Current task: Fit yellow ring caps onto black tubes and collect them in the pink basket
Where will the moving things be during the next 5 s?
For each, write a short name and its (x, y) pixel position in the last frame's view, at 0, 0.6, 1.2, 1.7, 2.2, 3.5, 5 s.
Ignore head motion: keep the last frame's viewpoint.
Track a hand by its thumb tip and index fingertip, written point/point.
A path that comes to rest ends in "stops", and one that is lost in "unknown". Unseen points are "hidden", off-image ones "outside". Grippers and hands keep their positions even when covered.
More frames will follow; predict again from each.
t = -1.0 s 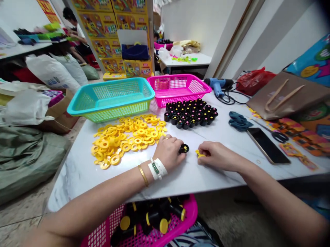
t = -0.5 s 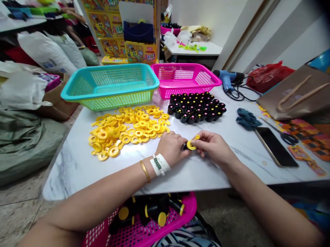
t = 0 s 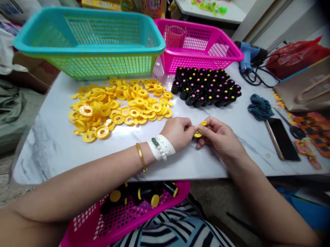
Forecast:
black tube: (195, 134) (178, 161) (152, 203) hidden hidden hidden hidden
black tube: hidden hidden hidden (173, 92) (183, 107) (179, 138) (178, 139)
yellow ring cap: hidden (158, 142) (158, 142) (156, 144) (178, 152) (183, 137) (185, 137)
left hand: (196, 129)/(192, 136) (199, 142)/(191, 136) (171, 95)/(166, 84) (176, 96)/(173, 85) (180, 114)/(181, 107) (185, 144)/(182, 139) (186, 144)/(185, 142)
right hand: (197, 129)/(201, 130) (192, 134)/(196, 132) (170, 194)/(161, 188) (161, 148)/(154, 141) (182, 154)/(172, 150) (183, 134)/(183, 133) (195, 132)/(191, 130)

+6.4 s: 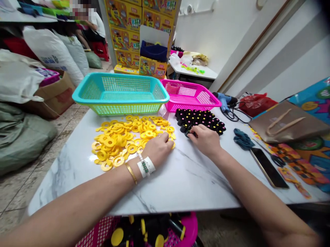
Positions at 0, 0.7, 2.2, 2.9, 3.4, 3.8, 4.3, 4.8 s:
black tube: (189, 132) (185, 155) (184, 161) (191, 174) (187, 175) (187, 173) (188, 172) (186, 183)
yellow ring cap: hidden (181, 145) (206, 181) (207, 180) (191, 175) (193, 173) (193, 171) (191, 183)
left hand: (171, 146)/(169, 147) (179, 144)/(180, 144) (183, 166)/(183, 159) (192, 183)/(190, 174) (191, 183)/(187, 176) (196, 171)/(191, 181) (194, 182)/(191, 175) (187, 187)/(189, 184)
right hand: (190, 132)/(192, 133) (192, 156)/(194, 156) (208, 185)/(201, 173) (205, 179)/(205, 176) (190, 169)/(196, 170) (190, 169)/(194, 168) (197, 166)/(198, 170) (189, 179)/(187, 170)

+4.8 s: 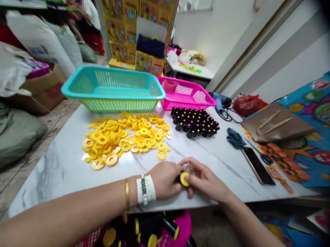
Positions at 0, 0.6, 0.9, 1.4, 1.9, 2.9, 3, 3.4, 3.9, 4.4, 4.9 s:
black tube: hidden (192, 133) (182, 146) (177, 155) (169, 138) (171, 154) (172, 155) (171, 150) (175, 158) stops
yellow ring cap: hidden hidden hidden hidden hidden (176, 166) (174, 171) (175, 169) (179, 158) stops
left hand: (180, 183)/(182, 180) (167, 156)/(165, 153) (173, 157)/(172, 145) (171, 158)/(173, 153) (172, 145)/(171, 139) (170, 158)/(169, 154) (171, 159)/(171, 155) (172, 155)/(170, 151) (178, 164)/(176, 159) stops
right hand: (183, 176)/(181, 167) (193, 132)/(195, 128) (184, 148)/(187, 143) (178, 144)/(177, 150) (174, 150)/(171, 148) (177, 166)/(176, 161) (178, 165)/(176, 162) (177, 172)/(176, 167) (180, 157)/(179, 153) (178, 158)/(180, 155) (178, 158)/(180, 156)

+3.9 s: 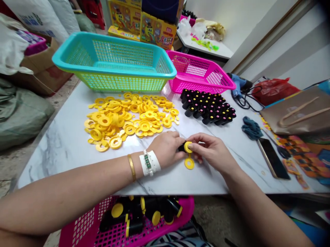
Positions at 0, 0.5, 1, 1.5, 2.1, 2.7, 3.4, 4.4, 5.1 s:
yellow ring cap: (189, 163) (189, 163) (189, 163) (189, 163) (189, 163) (189, 163) (198, 170) (203, 144) (205, 143)
black tube: hidden hidden hidden hidden hidden hidden hidden (195, 143) (201, 147)
left hand: (187, 153)/(184, 148) (185, 154)/(183, 150) (187, 154)/(183, 150) (190, 153)/(185, 152) (192, 155)/(191, 147) (185, 155)/(186, 152) (210, 150)/(193, 144) (202, 148)/(197, 146) (207, 141)/(199, 145)
right hand: (190, 145)/(189, 141) (188, 147)/(190, 144) (187, 146)/(189, 145) (186, 144)/(189, 145) (193, 144)/(195, 147) (195, 148)/(196, 145) (203, 178)/(195, 166) (206, 140)/(205, 140) (205, 138)/(205, 140)

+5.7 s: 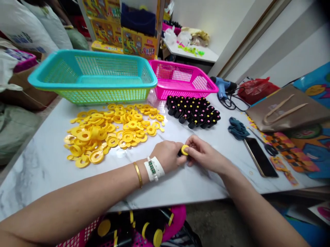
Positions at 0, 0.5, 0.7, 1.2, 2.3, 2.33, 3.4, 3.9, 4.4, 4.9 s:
black tube: hidden hidden (189, 123) (178, 129) (172, 150) (172, 150) (169, 163) (171, 160) (168, 162) (173, 168)
yellow ring cap: hidden hidden hidden hidden (160, 188) (159, 190) (173, 162) (174, 158) (173, 160) (175, 166)
left hand: (188, 158)/(184, 157) (161, 227)/(160, 209) (174, 162)/(165, 150) (156, 146)/(156, 140) (171, 157)/(174, 141) (173, 159)/(176, 142) (176, 172)/(173, 169) (177, 167)/(177, 157) (177, 170)/(173, 167) (173, 177)/(170, 165)
right hand: (183, 151)/(187, 152) (188, 142)/(188, 144) (189, 125)/(189, 123) (183, 131)/(182, 132) (153, 215)/(163, 203) (155, 213)/(162, 206) (169, 154)/(176, 156) (178, 150)/(176, 153) (170, 159)/(173, 158) (168, 173)/(171, 167)

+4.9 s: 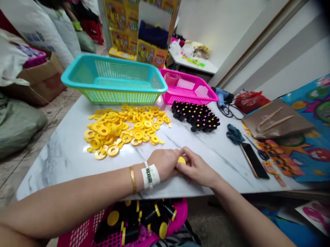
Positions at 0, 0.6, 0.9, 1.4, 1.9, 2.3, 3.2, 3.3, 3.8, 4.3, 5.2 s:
black tube: (179, 162) (149, 215) hidden hidden hidden hidden hidden hidden hidden hidden hidden
yellow ring cap: (181, 161) (156, 209) hidden hidden hidden hidden hidden hidden hidden hidden hidden
black tube: hidden hidden (191, 131) (168, 167) (165, 162) (164, 163) (164, 163) (163, 162) (165, 161) (165, 164) (166, 165)
yellow ring cap: hidden hidden hidden (154, 141) (172, 162) (169, 166) (167, 161) (167, 160) (169, 160) (168, 164) (167, 164)
left hand: (179, 171)/(176, 160) (206, 135)/(192, 122) (194, 137)/(187, 131) (170, 175)/(166, 166) (168, 169)/(164, 161) (170, 168)/(165, 161) (171, 169)/(164, 163) (171, 169)/(163, 163) (167, 169)/(165, 162) (170, 169)/(162, 162) (170, 169)/(161, 160)
right hand: (176, 166)/(178, 161) (156, 231)/(157, 211) (192, 173)/(192, 174) (154, 138)/(157, 136) (172, 161)/(170, 152) (171, 166)/(167, 161) (164, 156)/(167, 158) (164, 154)/(168, 158) (168, 154)/(171, 158) (167, 156)/(171, 160) (165, 156)/(169, 160)

